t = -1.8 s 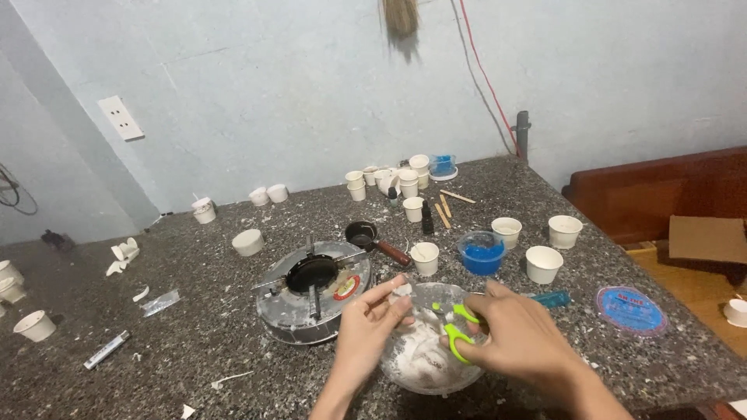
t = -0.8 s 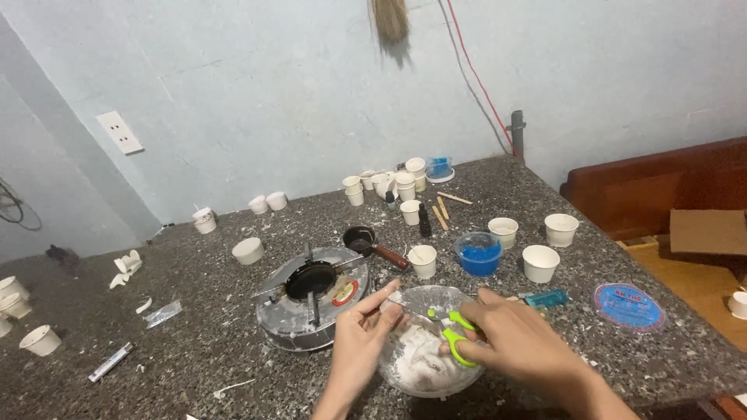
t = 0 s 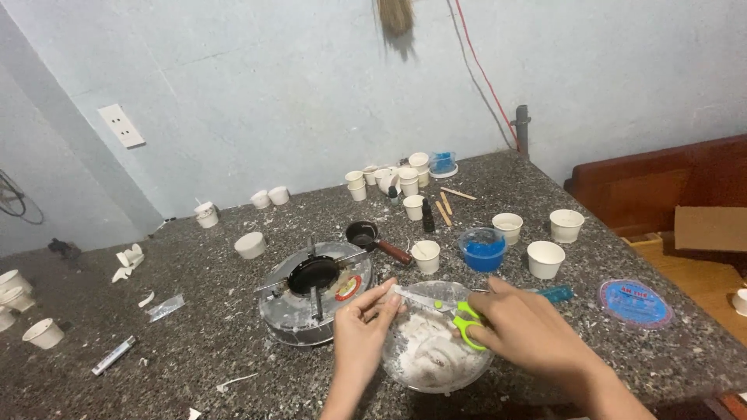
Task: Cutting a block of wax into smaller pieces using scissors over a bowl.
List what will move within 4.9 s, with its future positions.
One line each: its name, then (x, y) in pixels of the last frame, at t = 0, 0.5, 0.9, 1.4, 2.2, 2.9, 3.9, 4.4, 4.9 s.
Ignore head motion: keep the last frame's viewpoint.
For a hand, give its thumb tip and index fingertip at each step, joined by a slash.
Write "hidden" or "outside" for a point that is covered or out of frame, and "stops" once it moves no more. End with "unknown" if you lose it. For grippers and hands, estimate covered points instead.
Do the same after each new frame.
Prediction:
left hand: (400, 301)/(395, 282) (395, 301)/(393, 283) (403, 303)/(396, 281) (397, 307)/(392, 285) (408, 311)/(398, 284) (400, 308)/(393, 283) (407, 296)/(415, 295) (405, 292)/(408, 268) (389, 295)/(400, 275)
right hand: (471, 331)/(495, 333) (453, 346)/(493, 344) (468, 340)/(490, 338) (477, 343)/(506, 342) (468, 346)/(496, 347) (480, 340)/(502, 335) (473, 335)/(501, 340) (459, 331)/(483, 328) (454, 345)/(467, 337)

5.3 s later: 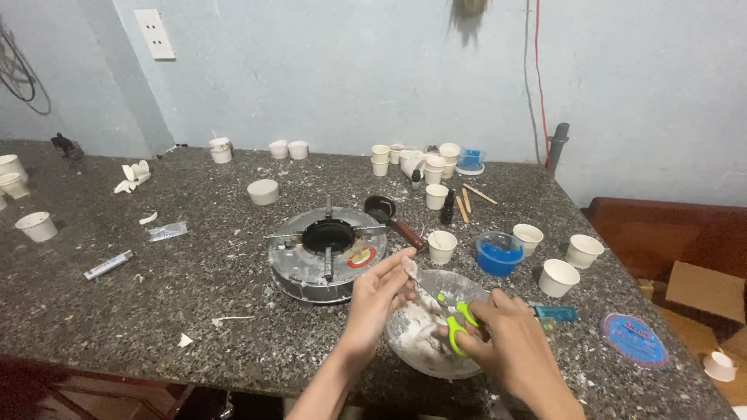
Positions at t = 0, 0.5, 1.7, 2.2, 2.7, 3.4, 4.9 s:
green-handled scissors: (447, 310) (449, 310) (459, 311) (467, 316) (464, 318) (466, 316) (462, 324)
small white wax piece: (410, 267) (411, 268) (423, 268) (432, 272) (429, 276) (424, 279) (421, 280)
left hand: (409, 270)/(413, 248) (407, 274)/(403, 258) (408, 274)/(412, 258) (426, 283)/(427, 269) (427, 285)/(430, 277) (420, 282)/(430, 279) (417, 288)/(427, 280)
right hand: (459, 337)/(484, 342) (458, 337)/(485, 345) (457, 334)/(487, 356) (475, 343)/(481, 359) (459, 343)/(501, 361) (471, 343)/(498, 355) (472, 353)/(494, 372)

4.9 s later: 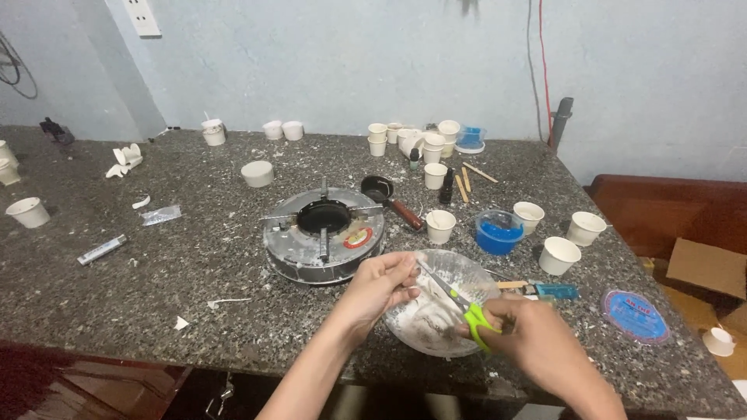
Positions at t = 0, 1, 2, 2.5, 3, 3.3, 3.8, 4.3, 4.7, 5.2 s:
left hand: (414, 267)/(424, 259) (417, 259)/(421, 249) (414, 258)/(420, 256) (419, 262)/(419, 244) (419, 262)/(417, 247) (413, 260)/(414, 246) (416, 261)/(423, 259) (423, 267)/(429, 264) (419, 270)/(426, 280) (414, 263)/(418, 277)
right hand: (469, 331)/(492, 350) (477, 327)/(512, 337) (463, 329)/(518, 337) (473, 330)/(512, 336) stops

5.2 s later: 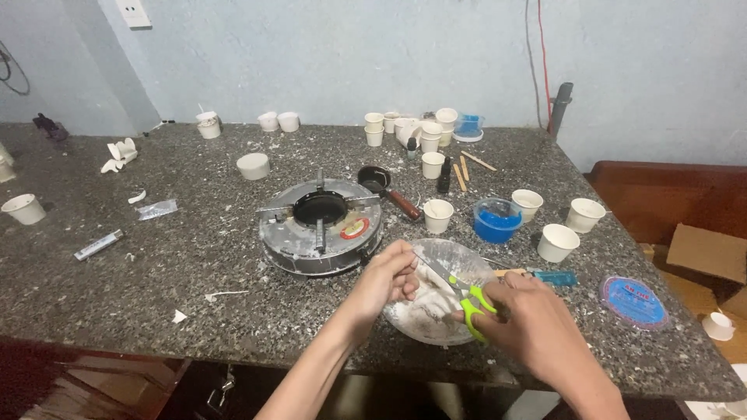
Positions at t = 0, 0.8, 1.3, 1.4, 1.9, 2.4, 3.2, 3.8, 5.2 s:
right hand: (477, 323)/(507, 327) (482, 318)/(507, 334) (469, 321)/(517, 335) (473, 322)/(517, 336) (481, 322)/(520, 328) (481, 324)/(509, 337) stops

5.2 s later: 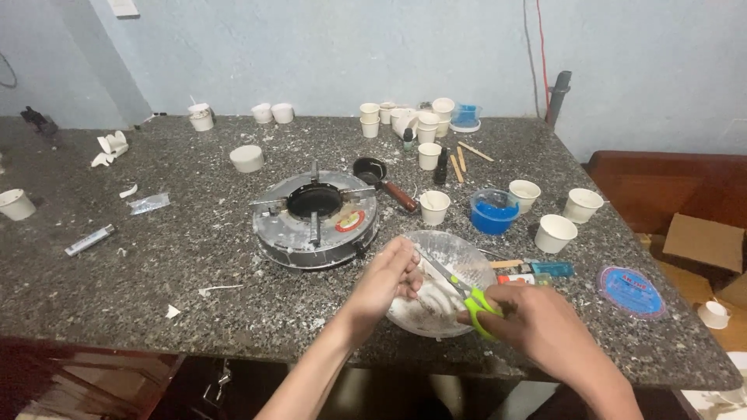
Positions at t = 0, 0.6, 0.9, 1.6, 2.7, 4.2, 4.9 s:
left hand: (410, 247)/(418, 265) (421, 248)/(432, 267) (432, 255)/(445, 275) (421, 258)/(431, 271) (411, 253)/(408, 234) (406, 245)/(418, 269) (404, 243)/(415, 267)

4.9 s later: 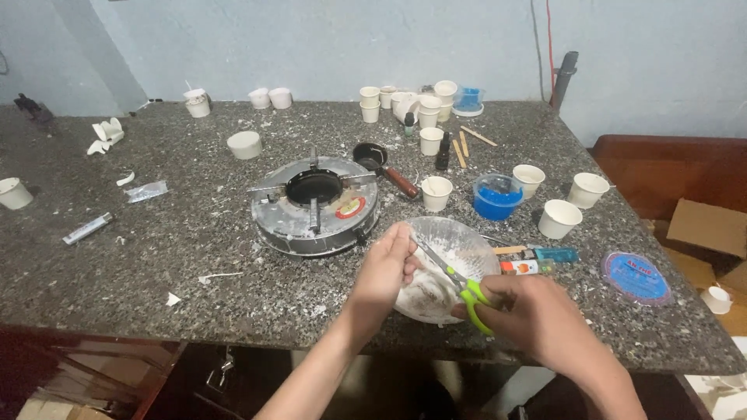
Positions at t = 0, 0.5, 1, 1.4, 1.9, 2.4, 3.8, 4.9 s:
left hand: (405, 228)/(416, 253) (404, 228)/(403, 259) (414, 243)/(416, 269) (412, 237)/(408, 269) (407, 237)/(410, 269) (410, 235)/(412, 266) (408, 232)/(414, 264) (418, 244)/(420, 228)
right hand: (463, 309)/(507, 324) (459, 308)/(511, 319) (456, 310)/(513, 319) (466, 313)/(511, 316) (451, 312)/(512, 317) (469, 304)/(519, 312) (475, 310)/(526, 319) (457, 300)/(513, 312)

